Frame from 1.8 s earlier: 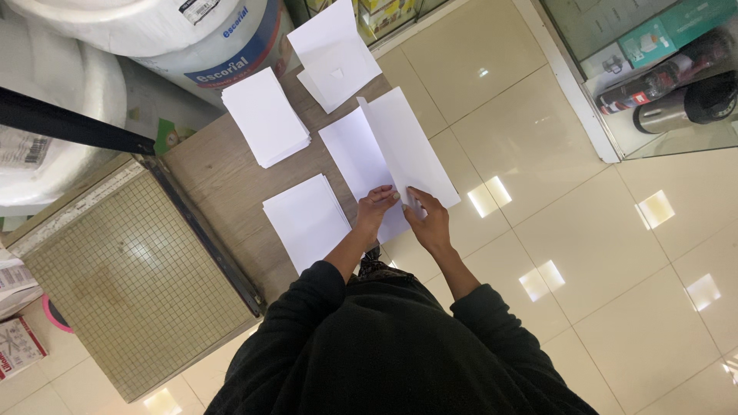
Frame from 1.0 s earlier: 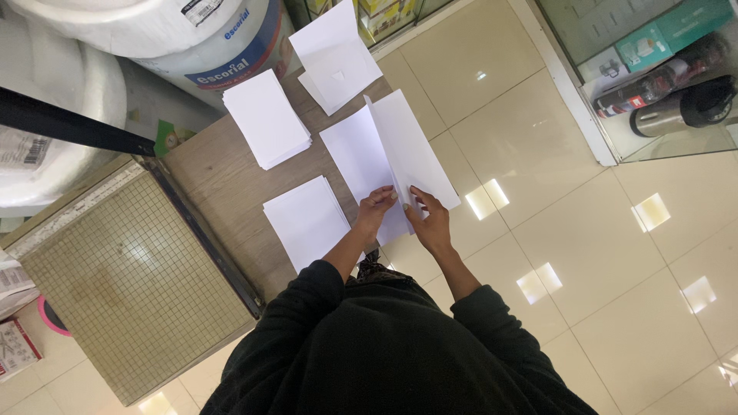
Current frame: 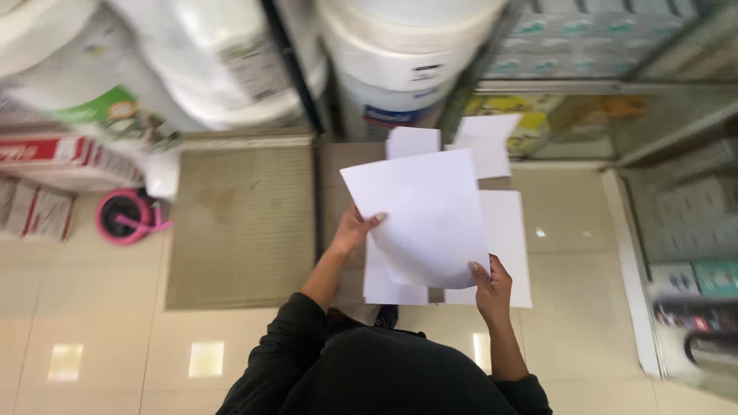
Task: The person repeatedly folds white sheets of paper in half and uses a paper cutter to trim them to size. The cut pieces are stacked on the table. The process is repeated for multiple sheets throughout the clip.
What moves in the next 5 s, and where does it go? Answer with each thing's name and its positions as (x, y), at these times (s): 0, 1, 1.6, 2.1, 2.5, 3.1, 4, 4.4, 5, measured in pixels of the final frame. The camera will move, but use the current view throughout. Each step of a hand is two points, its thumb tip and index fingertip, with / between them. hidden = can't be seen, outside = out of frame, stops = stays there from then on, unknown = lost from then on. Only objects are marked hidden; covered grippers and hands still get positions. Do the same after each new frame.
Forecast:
white paper sheets (batch 1): (423, 219) (233, 248) (292, 192) (329, 182) (328, 179) (323, 178) (324, 180) (323, 180) (307, 174)
left hand: (383, 215)/(373, 194) (167, 238)/(166, 224) (232, 193)/(231, 179) (272, 176)/(273, 163) (273, 192)/(271, 157) (270, 201)/(267, 159) (269, 203)/(264, 156) (269, 203)/(265, 156) (262, 194)/(259, 149)
right hand: (475, 262)/(472, 253) (286, 236)/(301, 219) (346, 205)/(362, 203) (377, 203)/(389, 195) (382, 207)/(393, 200) (376, 203)/(386, 197) (378, 206)/(388, 200) (377, 206)/(387, 199) (361, 161)/(368, 148)

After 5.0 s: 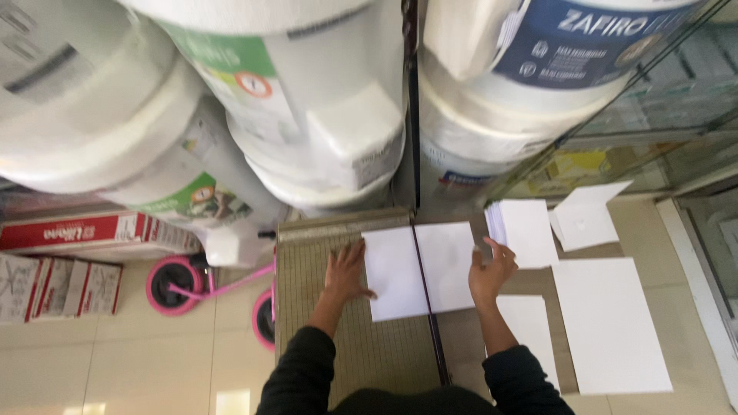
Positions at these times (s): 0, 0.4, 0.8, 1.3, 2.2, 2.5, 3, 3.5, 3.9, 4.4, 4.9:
white paper sheets (batch 1): (422, 271) (418, 275) (419, 279) (416, 281) (403, 282) (400, 285) (397, 283) (403, 281) (454, 278) (463, 273) (461, 270)
black paper cutter blade arm: (412, 92) (412, 92) (414, 113) (455, 323) (448, 335) (460, 361) (424, 153) (411, 147) stops
left hand: (376, 297)/(365, 246) (372, 306)/(362, 247) (373, 307)/(362, 248) (381, 304)/(369, 255) (384, 310)/(370, 258) (384, 309)/(370, 257) (378, 306)/(367, 253) (386, 310)/(374, 256) (440, 299)/(427, 257) (478, 292)/(437, 268) (476, 289)/(435, 266)
right hand: (476, 251)/(484, 238) (419, 91)/(432, 63) (388, 52)/(416, 9) (466, 368)/(486, 365) outside outside (402, 143)/(443, 105) (438, 253)/(447, 242) (471, 291)/(479, 287) (480, 287)/(498, 286) (479, 288)/(484, 278)

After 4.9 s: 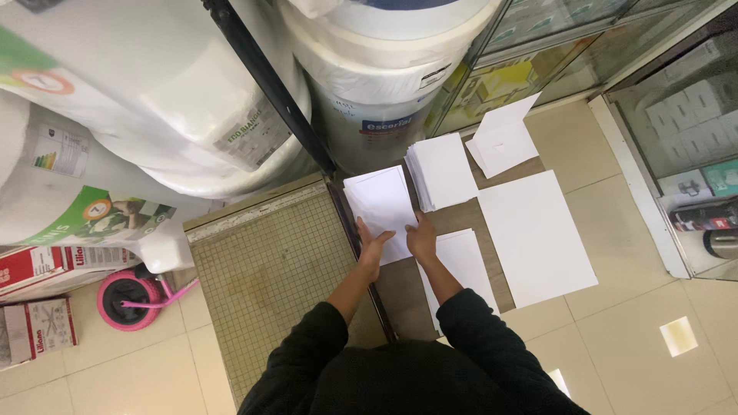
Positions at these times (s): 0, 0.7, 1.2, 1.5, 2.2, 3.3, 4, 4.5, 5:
white paper sheets (batch 1): (383, 213) (450, 274) (448, 273) (457, 282) stops
white paper sheets (batch 2): hidden hidden hidden hidden hidden (538, 241) (530, 235) stops
stack of large white sheets: (537, 239) (537, 239) (537, 239) (537, 239) (537, 239) (537, 239) (555, 232) (555, 229) (560, 228)
left hand: (396, 230)/(357, 216) (436, 289)/(417, 268) (447, 287)/(416, 271) (434, 259)/(416, 241) (443, 280)/(429, 256) (533, 270)/(522, 256) (555, 273)/(543, 267) stops
right hand: (406, 226)/(411, 215) (472, 287)/(483, 271) (472, 281)/(483, 268) (503, 306)/(522, 310) (503, 337)/(491, 341) (587, 288)/(595, 278) (574, 298)/(574, 270) (572, 265)/(571, 242) (574, 264)/(571, 241)

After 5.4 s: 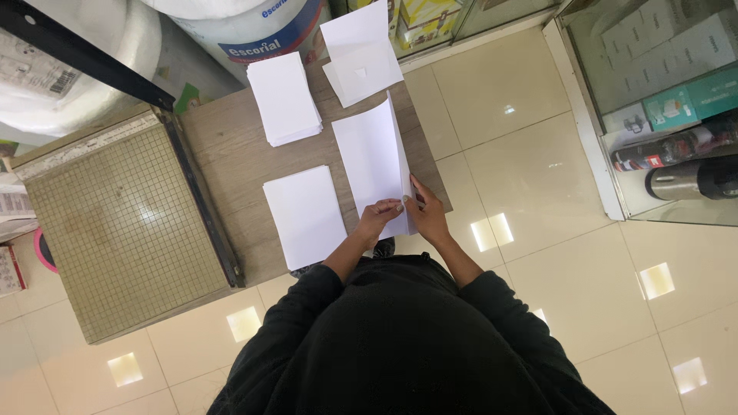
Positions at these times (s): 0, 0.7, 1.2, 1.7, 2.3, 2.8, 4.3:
white paper sheets (batch 2): (371, 165) (376, 164) (394, 169) (240, 232) (111, 239) (111, 244) (200, 171)
stack of large white sheets: (400, 159) (361, 181) stops
left hand: (404, 205)/(403, 203) (401, 205)/(402, 207) (385, 204)/(356, 183) (195, 230)/(169, 209) (47, 282)/(38, 285) (53, 282)/(39, 281) (149, 213)/(124, 175)
right hand: (406, 196)/(411, 173) (402, 194)/(422, 166) (433, 180)/(432, 168) (302, 210)/(284, 206) (183, 220)/(186, 209) (168, 233)/(172, 215) (258, 159)/(269, 138)

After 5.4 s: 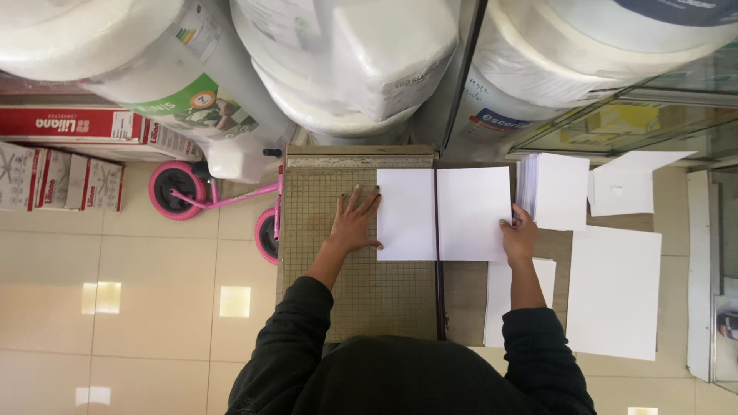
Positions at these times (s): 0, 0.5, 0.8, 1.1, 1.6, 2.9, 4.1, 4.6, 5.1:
white paper sheets (batch 2): (444, 214) (440, 219) (431, 221) (428, 224) (431, 229) (409, 230) (473, 231) (473, 221) (477, 219)
black paper cutter blade arm: (464, 71) (464, 71) (464, 71) (473, 18) (459, 276) (489, 217) (443, 84) stops
left hand: (381, 250)/(380, 198) (382, 251)/(381, 200) (381, 251)/(378, 198) (378, 252)/(376, 197) (380, 258)/(377, 206) (384, 258)/(383, 206) (451, 259)/(438, 216) (486, 234)/(443, 216) (487, 233)/(446, 217)
right hand: (501, 221)/(514, 203) (515, 156)/(531, 138) (504, 15)/outside outside (463, 370)/(468, 381) (473, 281)/(482, 277) (492, 249)/(501, 247) (492, 240)/(505, 239) (494, 240)/(496, 234)

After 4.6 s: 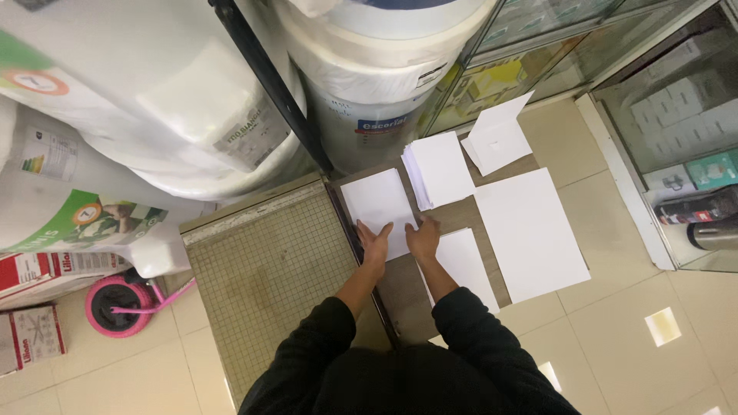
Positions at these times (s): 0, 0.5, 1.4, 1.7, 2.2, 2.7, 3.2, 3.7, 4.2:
white paper sheets (batch 2): (381, 213) (382, 210) (455, 277) stops
left hand: (393, 220)/(355, 219) (392, 219)/(356, 219) (433, 271)/(410, 276) (436, 272)/(420, 274) (425, 266)/(412, 267) (485, 256)/(476, 252) (530, 263)/(517, 255) (563, 267)/(541, 259) (546, 261)/(531, 257)
right hand: (407, 223)/(420, 217) (409, 223)/(411, 216) (476, 288)/(486, 276) (470, 288)/(482, 272) (513, 303)/(524, 291) (570, 281)/(580, 274) (571, 276)/(583, 258) (563, 290)/(566, 273) (563, 293)/(562, 271)

